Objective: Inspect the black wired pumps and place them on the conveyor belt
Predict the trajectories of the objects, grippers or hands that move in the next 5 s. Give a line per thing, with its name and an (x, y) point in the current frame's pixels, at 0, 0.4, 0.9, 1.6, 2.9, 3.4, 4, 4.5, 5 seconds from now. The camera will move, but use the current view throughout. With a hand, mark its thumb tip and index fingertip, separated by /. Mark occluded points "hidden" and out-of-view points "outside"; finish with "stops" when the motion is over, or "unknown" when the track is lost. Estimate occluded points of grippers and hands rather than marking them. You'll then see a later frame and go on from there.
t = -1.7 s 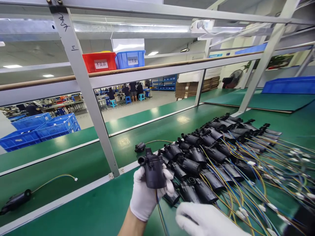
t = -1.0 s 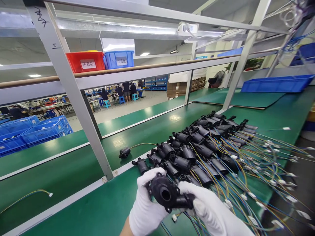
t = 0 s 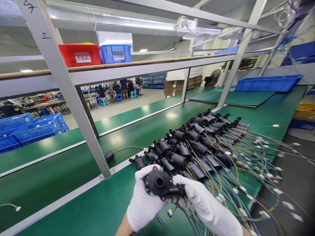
black wired pump: (160, 183) (157, 180) (154, 184) (178, 144) (148, 129) (146, 133) (138, 137) (128, 143) (128, 143)
left hand: (166, 193)/(152, 169) (168, 194)/(153, 170) (170, 197)/(153, 171) (167, 198)/(173, 206) (142, 171)/(150, 176) (141, 172)/(150, 178) (140, 172)/(150, 178) (131, 168)/(140, 173) (128, 153)/(131, 151)
right hand: (183, 186)/(176, 199) (184, 183)/(175, 197) (171, 183)/(174, 194) (192, 136)/(200, 153) (150, 132)/(151, 131) (148, 135)/(149, 133) (139, 139)/(140, 136) (131, 160)/(132, 157) (130, 156)/(133, 154)

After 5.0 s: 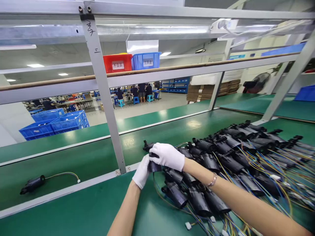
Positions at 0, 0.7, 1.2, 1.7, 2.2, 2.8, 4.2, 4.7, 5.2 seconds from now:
black wired pump: (155, 163) (136, 148) (156, 168) (168, 178) (180, 186) (176, 184) (192, 199) (210, 147) (191, 141)
left hand: (147, 154)/(149, 153) (123, 141)/(134, 139) (145, 157)/(161, 160) (171, 185)/(158, 160) (193, 205)/(153, 162) (189, 202)/(154, 161) (164, 181)/(161, 161) (153, 173)/(152, 165) (142, 165)/(140, 162)
right hand: (149, 157)/(151, 155) (173, 222)/(151, 209) (175, 225)/(168, 226) (206, 187)/(190, 195) (202, 200)/(183, 201) (202, 192)/(182, 199) (203, 214)/(194, 214) (222, 142)/(225, 156) unknown

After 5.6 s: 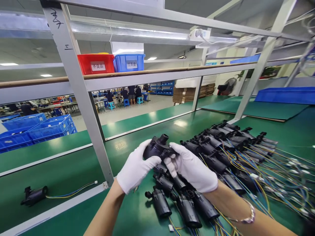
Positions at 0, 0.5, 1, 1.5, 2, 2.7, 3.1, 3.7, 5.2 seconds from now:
black wired pump: (158, 150) (151, 114) (144, 141) (39, 183) stops
black wired pump: (160, 202) (160, 202) (160, 202) (161, 202) (163, 202) (152, 198) (160, 207) (164, 208) (162, 201)
left hand: (157, 156)/(153, 142) (134, 160)/(124, 151) (135, 176)/(133, 170) (136, 175)/(138, 174) (148, 187)/(180, 202) (165, 222)/(148, 183) (172, 225)/(148, 187) (178, 231)/(154, 188) (181, 230)/(155, 186)
right hand: (169, 142)/(172, 156) (153, 113)/(154, 120) (143, 143)/(144, 141) (148, 196)/(150, 193) (163, 178)/(158, 177) (216, 229)/(192, 229) (202, 232)/(186, 233) (198, 226)/(181, 230) (187, 212)/(178, 221)

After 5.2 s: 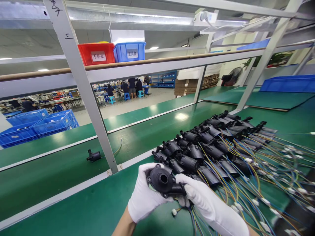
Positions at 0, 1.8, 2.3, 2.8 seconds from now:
black wired pump: (162, 180) hidden (155, 118) (157, 134)
left hand: (179, 201)/(156, 168) (136, 163)/(130, 151) (140, 169)/(135, 162) (137, 167)/(135, 162)

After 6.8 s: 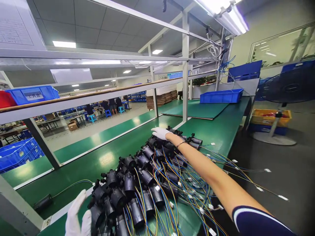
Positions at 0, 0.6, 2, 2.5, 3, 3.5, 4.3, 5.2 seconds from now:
black wired pump: (158, 138) (154, 128) (107, 177) (117, 183) (117, 180) (119, 157) hidden (82, 162)
right hand: (150, 133)/(150, 131) (151, 122)/(150, 122) (121, 211)/(129, 220) (129, 177)/(127, 188) (122, 178)/(128, 188) (131, 151)/(130, 164) unknown

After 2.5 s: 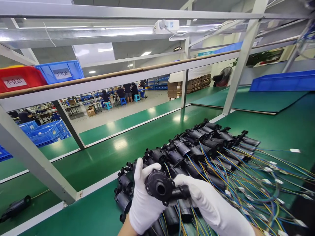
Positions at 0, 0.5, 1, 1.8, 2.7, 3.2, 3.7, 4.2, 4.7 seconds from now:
black wired pump: (160, 187) (160, 183) (169, 156) hidden (114, 153) stops
black wired pump: hidden hidden hidden hidden (160, 162) (164, 189) (159, 189) (157, 186) (158, 185)
left hand: (171, 195)/(137, 160) (170, 195)/(139, 158) (137, 180)/(126, 161) (137, 184)/(135, 173) (149, 154)/(171, 160) unknown
right hand: (187, 187)/(174, 196) (175, 185)/(174, 194) (185, 150)/(178, 166) unknown

